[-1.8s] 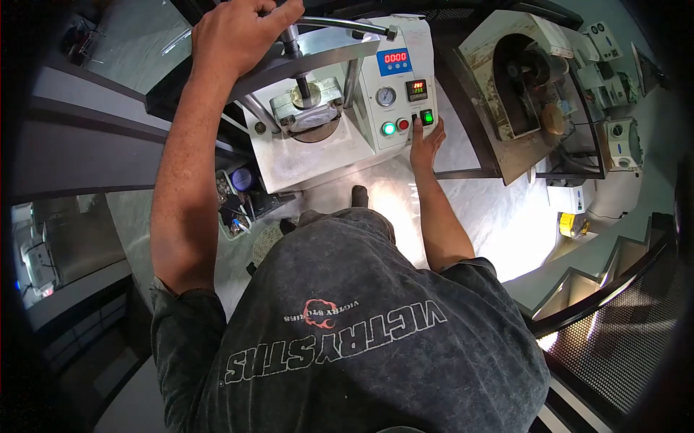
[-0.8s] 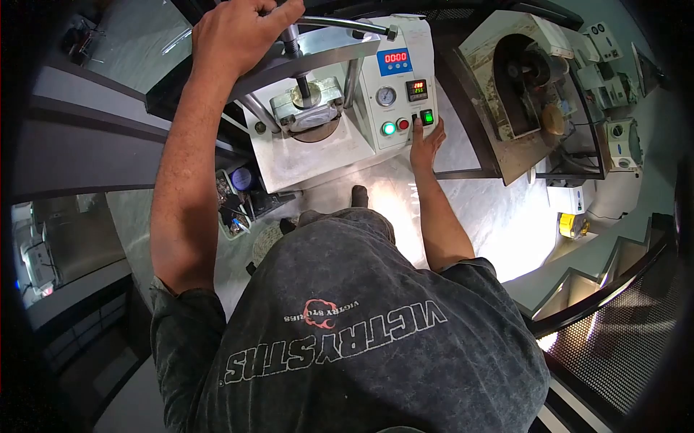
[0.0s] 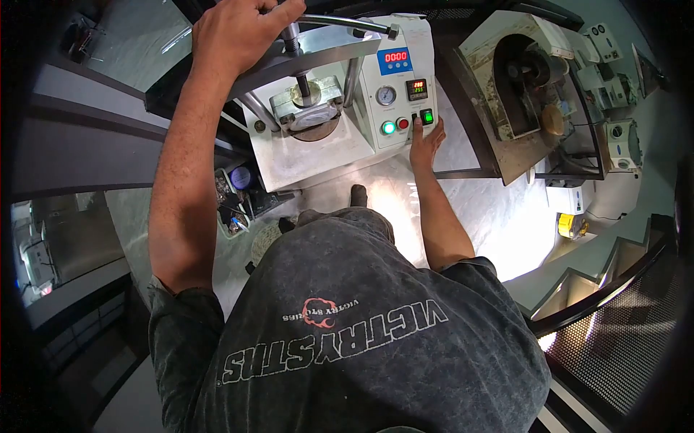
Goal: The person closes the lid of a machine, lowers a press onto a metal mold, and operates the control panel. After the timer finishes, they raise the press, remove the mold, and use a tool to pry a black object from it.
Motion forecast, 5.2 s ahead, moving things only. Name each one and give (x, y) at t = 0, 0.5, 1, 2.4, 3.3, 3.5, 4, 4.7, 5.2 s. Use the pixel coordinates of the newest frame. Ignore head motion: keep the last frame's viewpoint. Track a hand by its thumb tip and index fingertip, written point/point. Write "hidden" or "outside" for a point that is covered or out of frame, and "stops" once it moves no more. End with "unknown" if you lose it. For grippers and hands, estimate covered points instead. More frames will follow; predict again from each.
left hand: (294, 7)/(266, 9) (296, 6)/(267, 11) (294, 4)/(269, 23) (293, 7)/(265, 10) (291, 6)/(264, 8) (297, 2)/(269, 13) (292, 4)/(271, 25) (295, 6)/(269, 14) (301, 3)/(266, 11)

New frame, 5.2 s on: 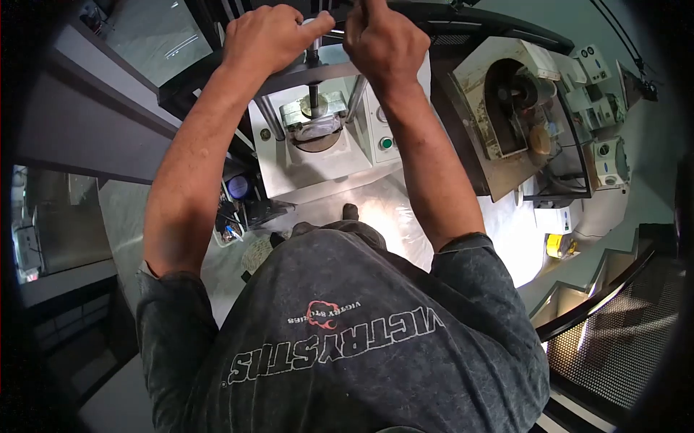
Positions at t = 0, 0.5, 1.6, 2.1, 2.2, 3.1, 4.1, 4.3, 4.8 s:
press screw with black-grip crossbar handle: (312, 26) (315, 39) (316, 35) (312, 28) (311, 27) (297, 37) (310, 28) stops
left hand: (326, 19)/(291, 23) (294, 70)/(274, 68) (233, 215)/(220, 217) (242, 170)/(230, 160) (265, 164)/(253, 147) (297, 131)/(285, 109) (293, 123)/(285, 111) (290, 127)/(284, 110) (296, 130)/(286, 106)
right hand: (359, 6)/(363, 2) outside/(315, 3) (325, 60)/(344, 20) (302, 30)/outside (338, 46)/outside (337, 120)/(338, 93) (244, 27)/(308, 29) (335, 7)/(378, 31) (332, 128)/(338, 91)

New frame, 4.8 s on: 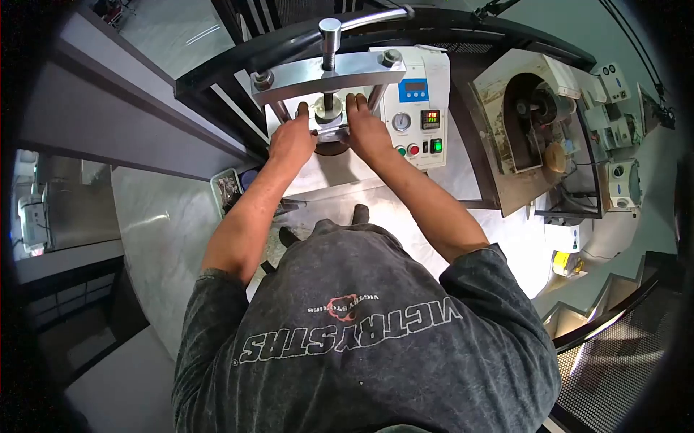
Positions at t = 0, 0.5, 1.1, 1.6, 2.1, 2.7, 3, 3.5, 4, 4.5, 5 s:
silver metal mold: (330, 129) (334, 145) (318, 166) (329, 165) (329, 165) (329, 165) (329, 165) (329, 165) (329, 165) (329, 165) (321, 162)
black cloth: (232, 207) (232, 207) (232, 207) (232, 207) (230, 211) (201, 203) (214, 204) (204, 216) (216, 209) (289, 158) (304, 154)
thin metal pry tool: hidden hidden hidden (220, 209) (226, 203) (221, 196) (227, 195) (227, 201) (228, 225) (349, 192) (356, 152)
blue and white pen-shaped tool: (240, 223) (240, 223) (240, 223) (240, 223) (240, 223) (234, 201) (252, 194) (275, 204) (296, 211) (312, 218) (312, 218)
left hand: (310, 133)/(301, 108) (316, 162)/(310, 133) (296, 181)/(284, 152) (249, 262)/(235, 247) (225, 219)/(222, 215) (185, 209)/(189, 203) (192, 203)/(196, 198) (201, 209)/(201, 212) (215, 208)/(209, 201) (290, 173)/(287, 152) (313, 164)/(304, 132)
right hand: (346, 133)/(355, 96) (359, 164)/(367, 133) (336, 179)/(340, 145) (251, 232)/(257, 230) (239, 208)/(242, 205) (236, 197)/(241, 200) (243, 196)/(248, 204) (243, 202)/(251, 213) (259, 227)/(259, 237) (358, 201)/(350, 215) (341, 173)/(354, 177)

